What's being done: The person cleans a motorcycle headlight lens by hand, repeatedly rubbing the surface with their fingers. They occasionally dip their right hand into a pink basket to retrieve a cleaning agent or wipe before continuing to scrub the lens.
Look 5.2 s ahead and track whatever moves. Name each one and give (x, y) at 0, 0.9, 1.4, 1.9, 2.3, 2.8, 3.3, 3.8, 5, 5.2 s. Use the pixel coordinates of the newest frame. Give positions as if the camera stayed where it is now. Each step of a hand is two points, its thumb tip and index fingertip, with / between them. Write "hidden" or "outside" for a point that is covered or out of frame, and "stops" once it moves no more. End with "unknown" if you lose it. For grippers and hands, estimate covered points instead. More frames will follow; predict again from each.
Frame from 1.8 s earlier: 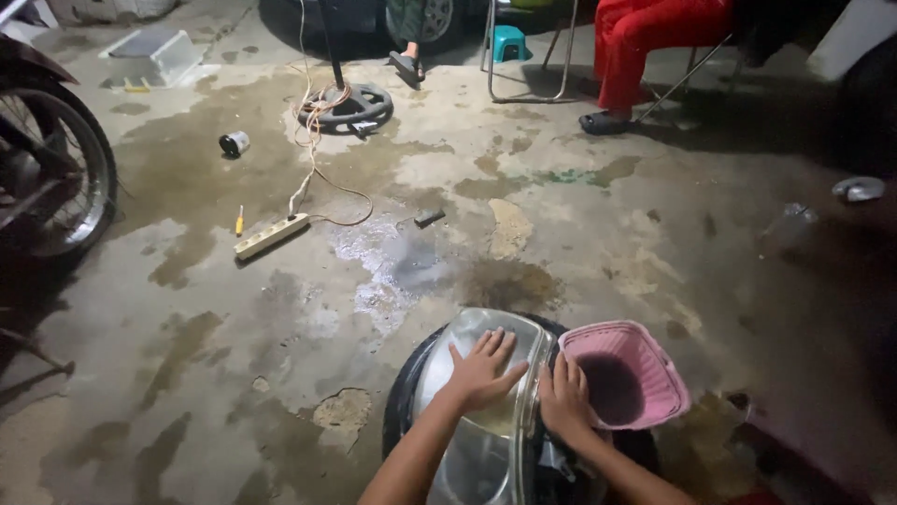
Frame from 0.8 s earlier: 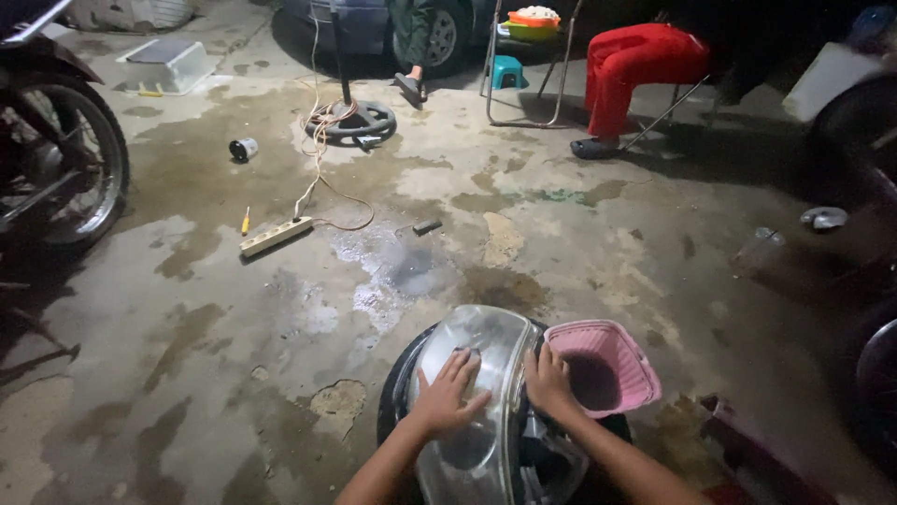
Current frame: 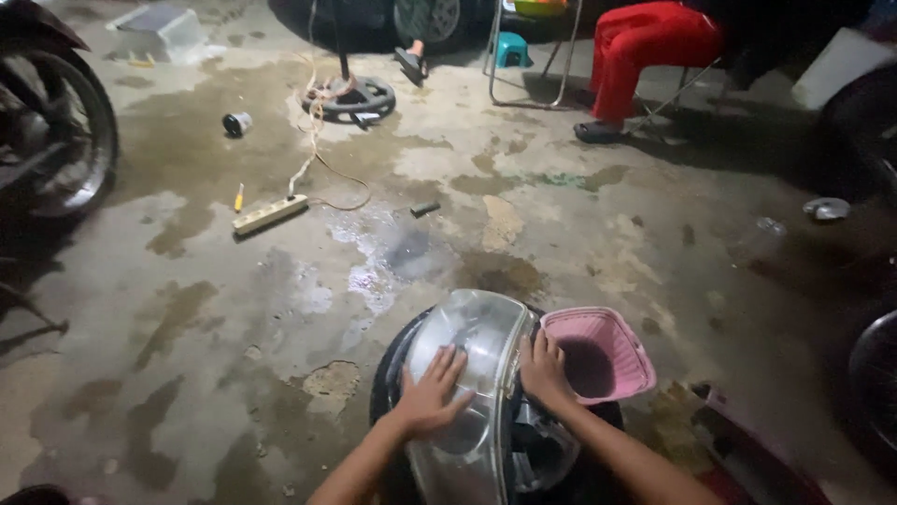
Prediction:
clear headlight lens: (467, 389) (482, 373) (476, 411) (475, 411) (473, 399) (480, 383) (470, 394) (465, 385) (466, 401) (465, 406)
small piece of sandpaper: (451, 353) (447, 374) (444, 386) (437, 361) (453, 331) (468, 301) (425, 392) (450, 323) (418, 377) (429, 401)
left hand: (471, 395)/(463, 355) (518, 309)/(506, 290) (467, 446)/(457, 389) (461, 402)/(456, 361) (492, 303)/(481, 295) (493, 323)/(482, 301) (451, 447)/(440, 393) (470, 349)/(462, 325) (444, 424)/(432, 377) (460, 474)/(444, 403)
right hand: (523, 344)/(540, 332) (539, 345)/(553, 331) (541, 350)/(542, 342) (545, 359)/(547, 348) (536, 351)/(550, 343) (543, 352)/(555, 340) (534, 353)/(543, 334) (515, 345)/(544, 333) stops

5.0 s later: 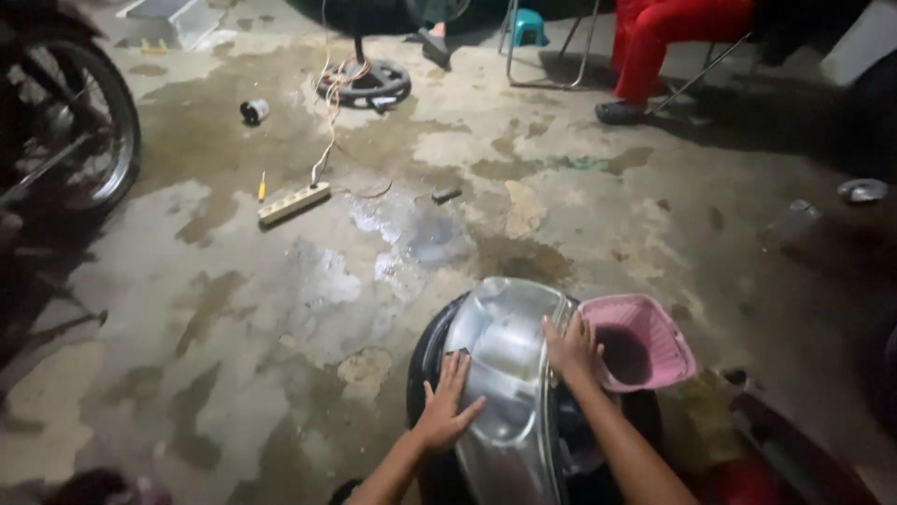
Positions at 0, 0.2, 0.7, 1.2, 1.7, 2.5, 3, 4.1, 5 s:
clear headlight lens: (502, 380) (502, 385) (510, 397) (500, 394) (510, 401) (509, 402) (503, 403) (494, 396) (493, 399)
small piece of sandpaper: (455, 358) (470, 381) (478, 388) (481, 381) (490, 375) (497, 385) (503, 371) (499, 380) (511, 395)
left hand: (484, 402)/(468, 358) (504, 450)/(485, 383) (524, 468)/(494, 390) (532, 445)/(502, 379) (542, 436)/(507, 373) (545, 452)/(515, 384) (540, 423)/(516, 369) (543, 438)/(514, 382) (573, 469)/(523, 396)
right hand: (545, 321)/(578, 311) (545, 322)/(579, 312) (546, 321)/(576, 315) (543, 323)/(580, 315) (560, 318)/(566, 330) (567, 333)/(572, 350) (521, 322)/(524, 317) (520, 323)/(526, 300) (519, 323)/(524, 301)

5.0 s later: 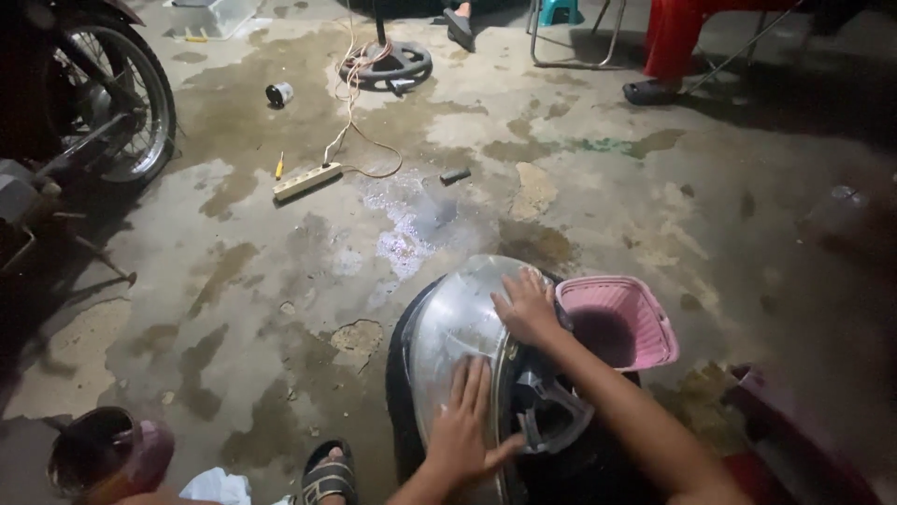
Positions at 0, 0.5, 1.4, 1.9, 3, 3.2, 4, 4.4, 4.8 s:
small piece of sandpaper: (474, 363) (483, 387) (489, 365) (492, 356) (496, 342) (491, 395) (492, 361) (492, 313) (477, 402)
left hand: (526, 438)/(486, 366) (537, 481)/(496, 394) (538, 440)/(501, 370) (542, 429)/(504, 361) (540, 409)/(504, 345) (543, 482)/(503, 402) (528, 436)/(503, 364) (528, 368)/(504, 315) (497, 438)/(493, 410)
right hand: (494, 297)/(506, 278) (496, 298)/(508, 278) (500, 300)/(512, 277) (500, 298)/(511, 278) (505, 297)/(513, 276) (502, 300)/(512, 276) (512, 293)/(528, 267) (525, 289)/(528, 268) (524, 287)/(528, 267)

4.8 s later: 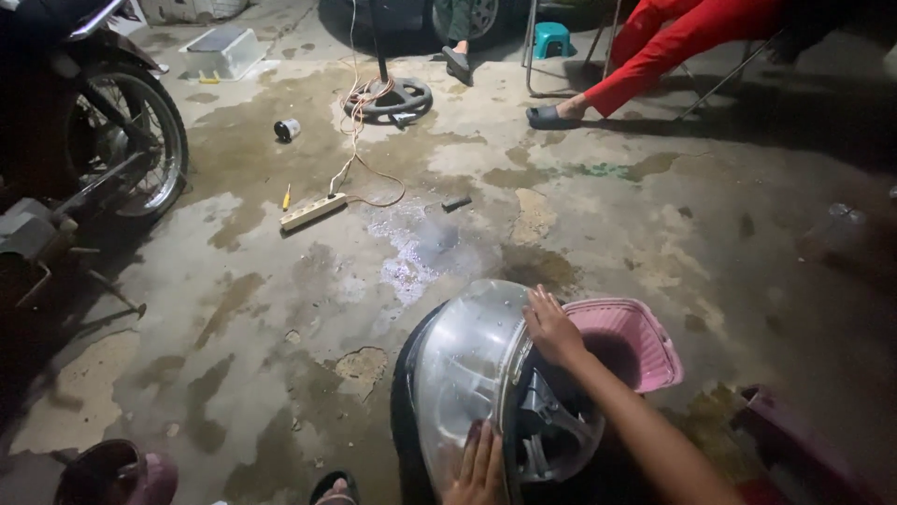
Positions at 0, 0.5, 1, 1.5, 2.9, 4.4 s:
clear headlight lens: (465, 389) (466, 388) (466, 386) (469, 390) (471, 388) (467, 364)
small piece of sandpaper: (484, 429) (483, 409) (488, 428) (492, 452) (489, 444) (530, 291)
left hand: (505, 467)/(500, 437) (539, 483)/(497, 415) (502, 455)/(507, 433) (512, 469)/(512, 454) (508, 461)/(506, 446) (559, 314)/(539, 291)
right hand: (526, 311)/(530, 290) (524, 311)/(528, 290) (523, 311)/(529, 290) (526, 313)/(531, 292) (528, 315)/(535, 292) (552, 326)/(559, 307)

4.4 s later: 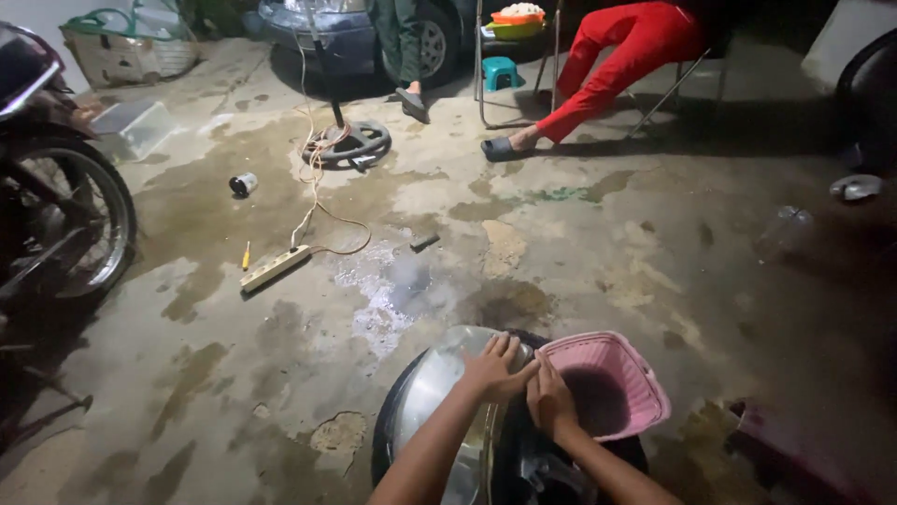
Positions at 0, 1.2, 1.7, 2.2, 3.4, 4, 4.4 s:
clear headlight lens: (446, 428) (446, 463) (444, 448) (448, 449) (454, 435) (449, 457) (449, 444)
small piece of sandpaper: (505, 342) (469, 440) (520, 339) hidden hidden hidden (445, 416)
left hand: (537, 367)/(514, 339) outside/(490, 447) (559, 380)/(533, 343) (530, 386)/(509, 344) (521, 347)/(503, 328) (491, 447)/(472, 391) (472, 476)/(460, 415)

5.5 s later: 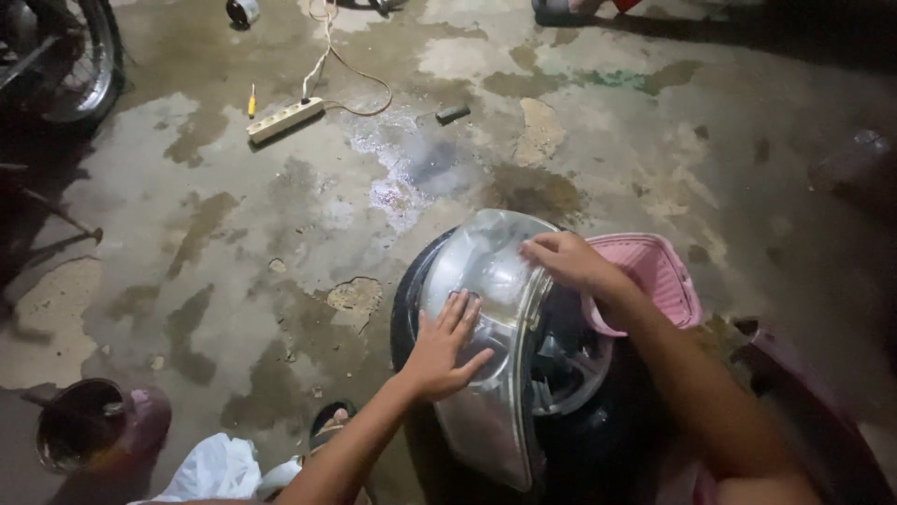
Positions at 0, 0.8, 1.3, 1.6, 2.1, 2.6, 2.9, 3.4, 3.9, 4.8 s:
clear headlight lens: (481, 334) (480, 322) (479, 328) (468, 342) (462, 336) (467, 342) (466, 346) (473, 308) (467, 322) (474, 333)
small piece of sandpaper: (462, 300) (473, 302) (479, 304) (465, 320) (476, 288) (458, 309) (479, 293) (495, 272) (510, 252) (514, 264)
left hand: (491, 351)/(481, 299) (536, 227)/(521, 209) (486, 346)/(494, 307) (481, 368)/(484, 324) (507, 337)/(494, 286) (490, 352)/(472, 306) (515, 338)/(498, 292) (563, 230)/(548, 204) (539, 292)/(524, 252) (545, 312)/(526, 264)
right hand: (524, 246)/(522, 257) (550, 235)/(557, 219) (550, 231)/(558, 215) (584, 238)/(590, 237) (585, 261)/(588, 271) (536, 247)/(529, 258) (545, 286)/(544, 273) (555, 265)/(565, 235) (548, 276)/(545, 263) (598, 281)/(608, 281)

